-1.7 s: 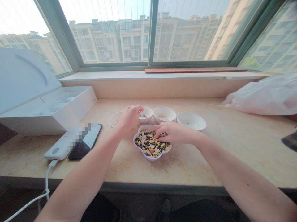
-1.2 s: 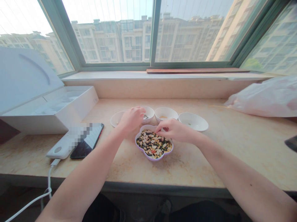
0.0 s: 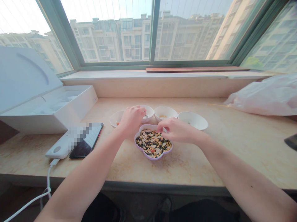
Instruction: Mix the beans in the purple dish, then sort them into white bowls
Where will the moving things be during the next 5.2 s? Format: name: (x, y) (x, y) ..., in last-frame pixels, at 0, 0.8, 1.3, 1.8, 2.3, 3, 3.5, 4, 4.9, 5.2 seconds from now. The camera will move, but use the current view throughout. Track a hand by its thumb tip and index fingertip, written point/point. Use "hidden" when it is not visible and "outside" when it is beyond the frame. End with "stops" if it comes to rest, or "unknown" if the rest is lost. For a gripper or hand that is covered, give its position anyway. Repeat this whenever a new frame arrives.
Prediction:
orange-red bean: (153, 150) (153, 150) (153, 150) (153, 150) (153, 150) (152, 151) (151, 134) (159, 117) hidden hidden
left hand: (144, 113)/(145, 116) (152, 119)/(156, 121) (152, 121)/(157, 122) (160, 118)/(161, 118) (155, 114)/(156, 116) (145, 113)/(146, 114) (151, 115)/(153, 117) (159, 119)/(164, 117) (125, 123)/(124, 125) (128, 120)/(126, 124)
right hand: (163, 133)/(159, 136) (168, 136)/(159, 137) (166, 135)/(156, 135) (156, 118)/(164, 119) (158, 117)/(159, 112) (153, 153)/(150, 155) (150, 136)/(150, 136) (159, 118)/(155, 118) (147, 152)/(138, 150) (147, 152)/(141, 153)

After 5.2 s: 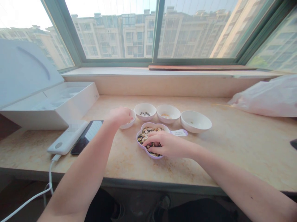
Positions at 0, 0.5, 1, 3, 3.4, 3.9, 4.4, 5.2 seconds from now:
left hand: (130, 118)/(128, 122) (131, 115)/(129, 120) (149, 111)/(151, 113) (148, 109)/(149, 109) (160, 112)/(164, 114) (160, 113)/(161, 114) (146, 108)/(147, 108) (148, 109)/(149, 107)
right hand: (149, 150)/(143, 151) (151, 150)/(149, 152) (154, 126)/(152, 127) unknown

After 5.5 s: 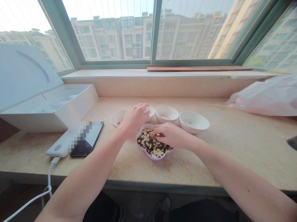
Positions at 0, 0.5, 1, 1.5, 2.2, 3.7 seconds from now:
left hand: (147, 111)/(149, 108) (150, 118)/(151, 122) (155, 137)/(161, 140) (155, 136)/(160, 141) (156, 118)/(165, 113) (157, 138)/(159, 143)
right hand: (156, 137)/(149, 140) (155, 130)/(155, 133) (171, 112)/(165, 112) (166, 114)/(164, 114) (159, 118)/(156, 124) (166, 114)/(164, 114)

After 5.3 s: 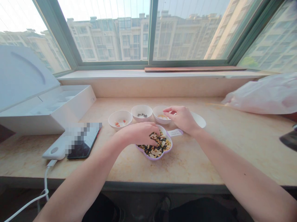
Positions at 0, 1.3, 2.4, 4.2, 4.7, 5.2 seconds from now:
left hand: (156, 144)/(159, 139) (152, 127)/(154, 131) (141, 113)/(142, 117) (140, 113)/(141, 118) (142, 113)/(144, 113) (152, 117)/(155, 118)
right hand: (164, 113)/(162, 113) (160, 116)/(158, 117) (150, 143)/(147, 145) (153, 144)/(150, 146) (152, 136)/(149, 139) (154, 123)/(155, 123)

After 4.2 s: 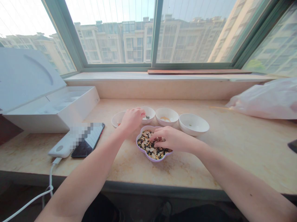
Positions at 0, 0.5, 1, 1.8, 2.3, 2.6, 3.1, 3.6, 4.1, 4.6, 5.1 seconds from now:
left hand: (142, 115)/(143, 119) (144, 114)/(146, 114) (154, 118)/(158, 120) (141, 113)/(143, 115) (126, 125)/(125, 126) (127, 124)/(126, 125) (128, 123)/(126, 123) (143, 116)/(144, 119) (157, 146)/(164, 143) (155, 140)/(161, 146) (153, 127)/(157, 131)
right hand: (155, 145)/(152, 147) (154, 138)/(151, 140) (156, 124)/(157, 125) (154, 134)/(152, 132) (158, 148)/(161, 146) (159, 144)/(158, 148) (159, 140)/(153, 142) (161, 120)/(161, 123) (167, 116)/(163, 119) (166, 116)/(162, 115) (164, 118)/(161, 117)

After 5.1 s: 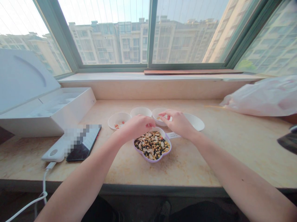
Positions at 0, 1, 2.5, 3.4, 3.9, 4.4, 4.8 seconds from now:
left hand: (150, 127)/(154, 131) (153, 136)/(156, 136) (150, 128)/(155, 132) (121, 124)/(122, 125) (124, 120)/(123, 124) (145, 117)/(146, 119) (155, 121)/(156, 123)
right hand: (161, 118)/(157, 117) (163, 116)/(160, 116) (161, 118)/(158, 116) (153, 145)/(149, 147) (150, 141)/(148, 145) (152, 123)/(152, 128) (154, 120)/(154, 126)

